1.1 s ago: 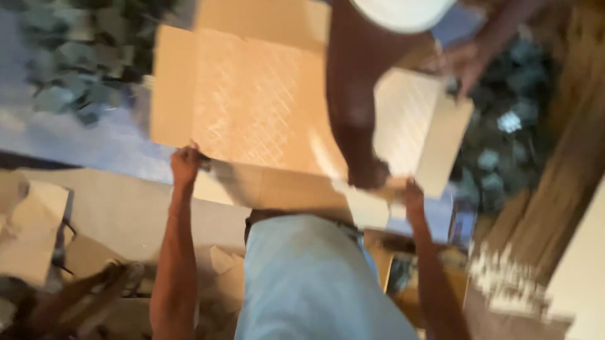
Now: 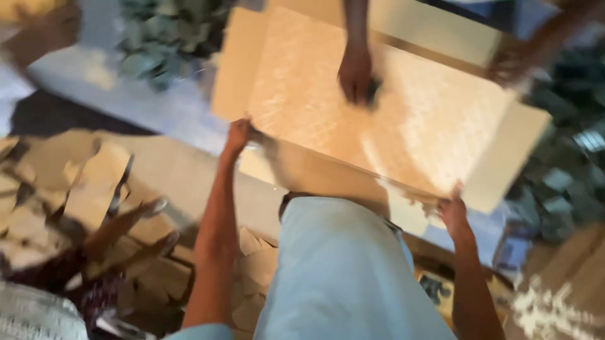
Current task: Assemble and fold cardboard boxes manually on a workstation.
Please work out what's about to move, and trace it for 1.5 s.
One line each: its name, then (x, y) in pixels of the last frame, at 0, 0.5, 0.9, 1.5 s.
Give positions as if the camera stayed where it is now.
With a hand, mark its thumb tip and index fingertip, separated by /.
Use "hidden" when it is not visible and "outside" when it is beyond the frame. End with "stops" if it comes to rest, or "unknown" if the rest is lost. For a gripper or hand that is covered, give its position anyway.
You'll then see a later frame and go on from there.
flat brown cardboard box with patterned panel: (376, 109) (355, 88) (354, 83) (348, 87)
right hand: (458, 183)/(438, 192) (455, 155)/(431, 164) (460, 147)/(436, 156) (464, 141)/(442, 146)

